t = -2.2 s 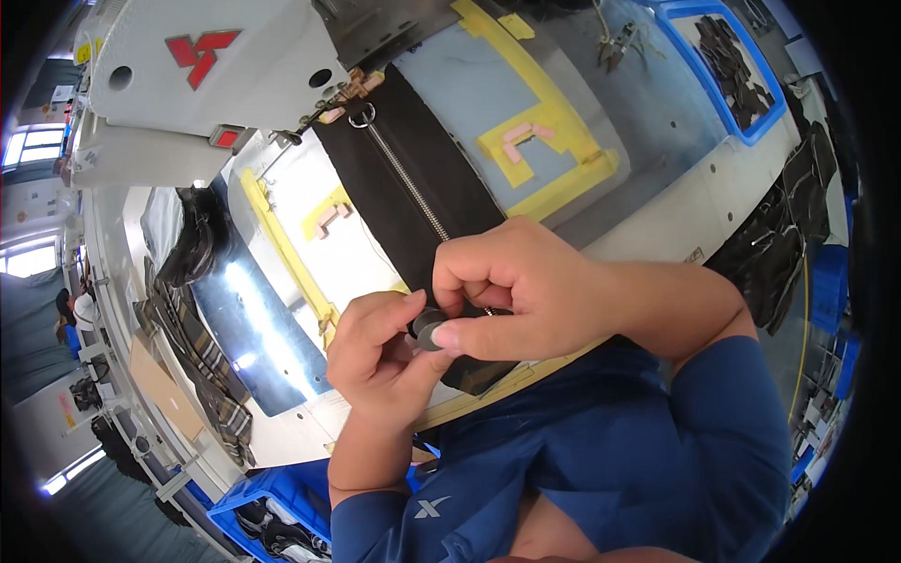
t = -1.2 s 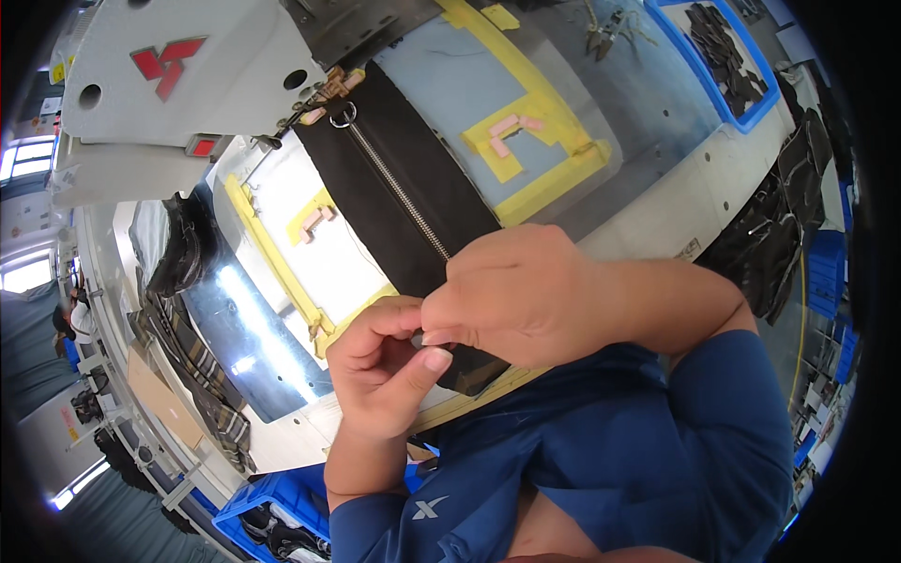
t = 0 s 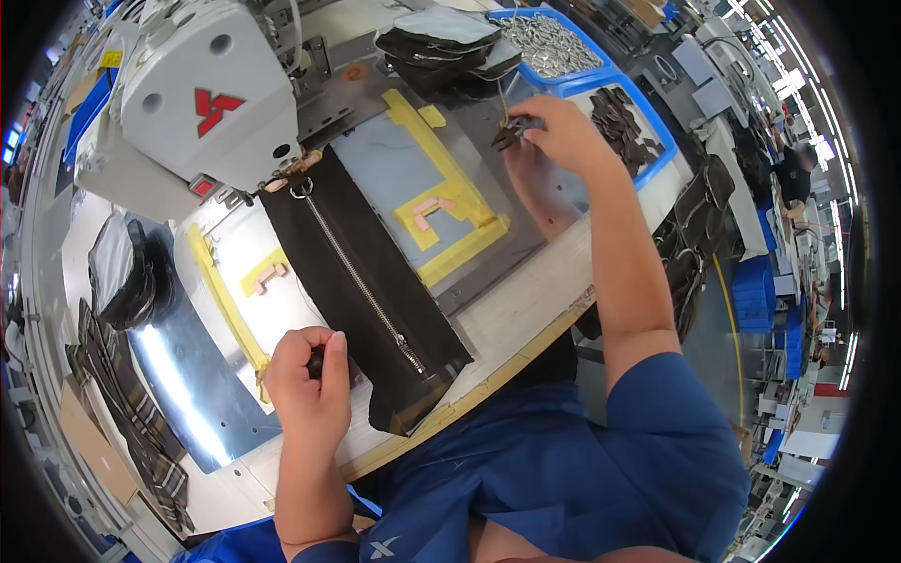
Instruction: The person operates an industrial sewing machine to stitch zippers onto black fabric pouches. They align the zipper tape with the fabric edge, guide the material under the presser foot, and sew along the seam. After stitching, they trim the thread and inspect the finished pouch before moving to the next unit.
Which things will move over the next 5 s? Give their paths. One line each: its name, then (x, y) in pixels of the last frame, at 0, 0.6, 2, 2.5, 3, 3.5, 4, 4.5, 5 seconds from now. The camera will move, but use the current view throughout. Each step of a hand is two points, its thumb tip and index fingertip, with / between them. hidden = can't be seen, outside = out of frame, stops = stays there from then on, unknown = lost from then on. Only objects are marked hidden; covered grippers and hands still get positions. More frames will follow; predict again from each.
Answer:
dark metal bobbin case with bobbin: (315, 363) (301, 364) hidden (352, 355) (343, 357) (350, 359) (354, 361) stops
dark metal thread snips: (515, 129) (368, 283) (468, 166) stops
left hand: (334, 338)/(330, 345) (323, 336)/(324, 342) (323, 370)/(334, 366) (335, 358)/(341, 327) (348, 378)/(322, 347) (365, 383)/(333, 351) (370, 385)/(335, 352) (374, 388)/(336, 354) (383, 392)/(339, 357)
right hand: (530, 133)/(517, 111) (401, 286)/(403, 265) (352, 377)/(339, 360) (359, 331)/(352, 319) (370, 343)/(368, 307) (377, 338)/(373, 314) (379, 337)/(375, 313) (378, 335)/(375, 314) (382, 334)/(372, 323)

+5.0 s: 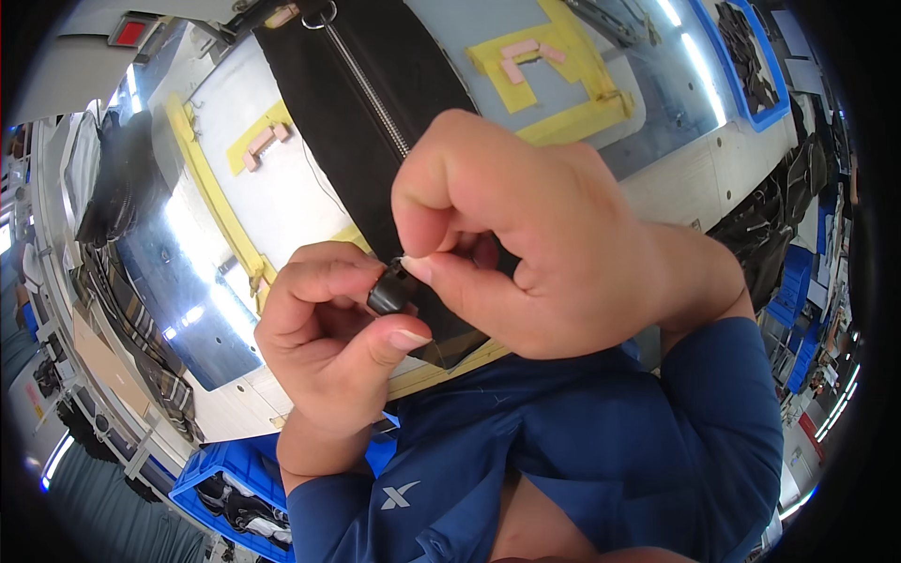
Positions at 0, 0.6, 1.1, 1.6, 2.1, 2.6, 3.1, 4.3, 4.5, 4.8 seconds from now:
dark metal bobbin case with bobbin: (391, 290) (351, 282) (349, 259) (366, 263) (367, 259) (371, 260) (374, 261) (365, 257) (368, 247) (381, 246)
dark metal thread snips: (608, 20) (608, 20) (562, 3) (476, 104) (472, 130) (455, 185) (471, 231) outside outside outside
left hand: (426, 344)/(360, 277) (328, 313)/(321, 257) (333, 273)/(323, 244) (353, 277)/(341, 244) (354, 274)/(344, 239) (361, 273)/(349, 238) (365, 278)/(353, 242) (349, 262)/(341, 233) (355, 248)/(345, 225) (370, 251)/(358, 226)
right hand: (435, 247)/(421, 233) (462, 92)/(458, 78) (567, 13)/outside (541, 120)/(508, 80) (548, 135)/(515, 83) (531, 172)/(493, 93) (561, 173)/(549, 150) unknown

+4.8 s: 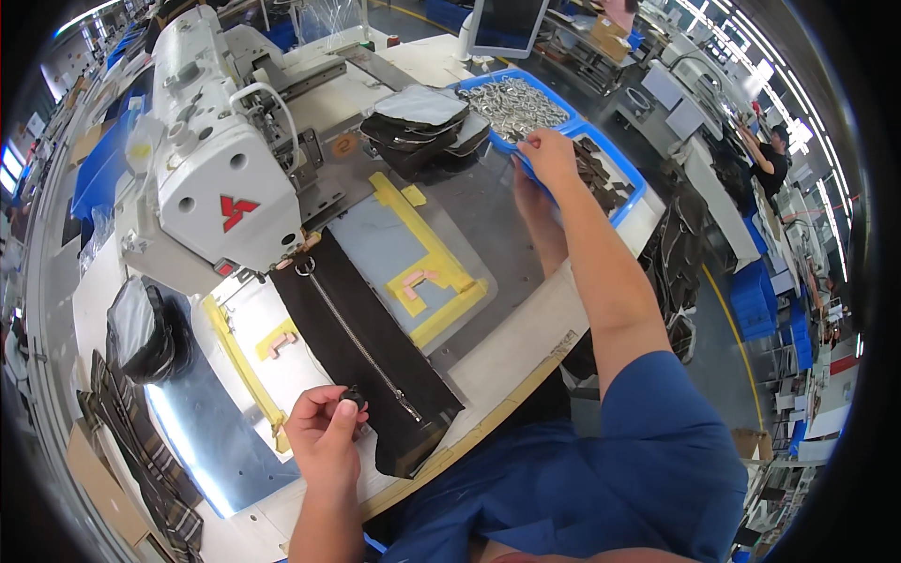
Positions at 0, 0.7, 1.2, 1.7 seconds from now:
dark metal bobbin case with bobbin: (353, 400) (348, 402) (351, 422) hidden
left hand: (347, 402)/(339, 390) (335, 413)/(333, 391) (327, 407)/(336, 396) (337, 399)/(360, 399)
right hand: (520, 145)/(531, 137) (372, 399)/(349, 381) (368, 428)/(332, 412) (519, 461)/(516, 447)

